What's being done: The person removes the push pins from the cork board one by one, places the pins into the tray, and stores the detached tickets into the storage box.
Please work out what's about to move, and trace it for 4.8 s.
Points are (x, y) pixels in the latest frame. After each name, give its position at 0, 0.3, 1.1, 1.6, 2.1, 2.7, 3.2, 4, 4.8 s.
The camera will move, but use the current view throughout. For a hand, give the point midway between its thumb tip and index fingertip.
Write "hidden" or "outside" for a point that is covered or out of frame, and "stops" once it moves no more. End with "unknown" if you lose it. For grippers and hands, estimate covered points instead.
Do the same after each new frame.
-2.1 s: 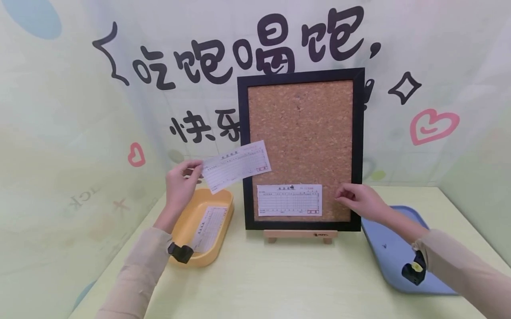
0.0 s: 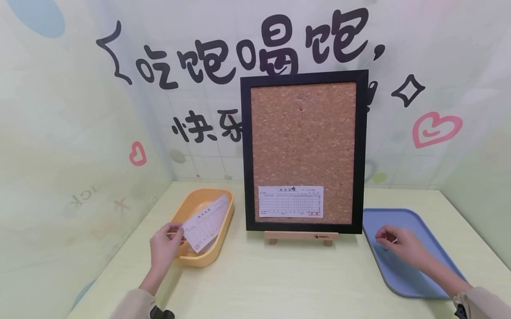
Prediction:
small black push pin: (377, 237) (377, 240) (385, 251) (386, 250) (388, 253) (388, 253) (388, 253) hidden hidden
left hand: (175, 227) (175, 231) (179, 234) (179, 234) (192, 223) (239, 198) (247, 196) stops
right hand: (368, 239) (369, 241) (378, 250) (378, 251) (378, 239) (367, 227) (347, 213) (296, 192) (290, 188)

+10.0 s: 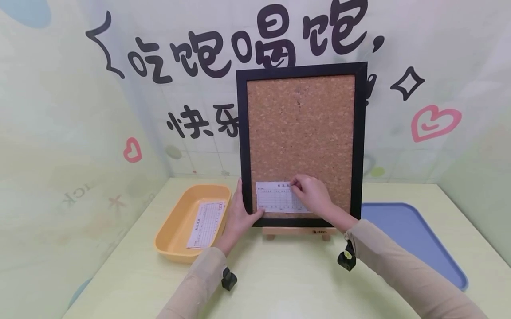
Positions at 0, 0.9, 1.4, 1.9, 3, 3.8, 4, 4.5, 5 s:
white paper ticket: (288, 198) (288, 198) (288, 198) (288, 198) (290, 198) (289, 197) (288, 198) (279, 199) (251, 197)
left hand: (245, 193) (241, 191) (245, 181) (252, 183) (252, 186) (256, 190) (255, 189) (246, 191) (217, 193)
right hand: (284, 186) (295, 197) (296, 200) (296, 201) (295, 202) (295, 202) (296, 203) (309, 208) (335, 213)

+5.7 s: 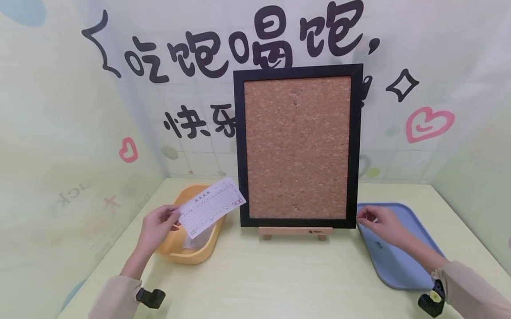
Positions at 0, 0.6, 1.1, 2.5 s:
white paper ticket: (211, 207) (198, 212) (189, 216) (202, 222)
left hand: (174, 211) (162, 218) (156, 222) (177, 231)
right hand: (350, 220) (357, 223) (361, 232) (364, 244)

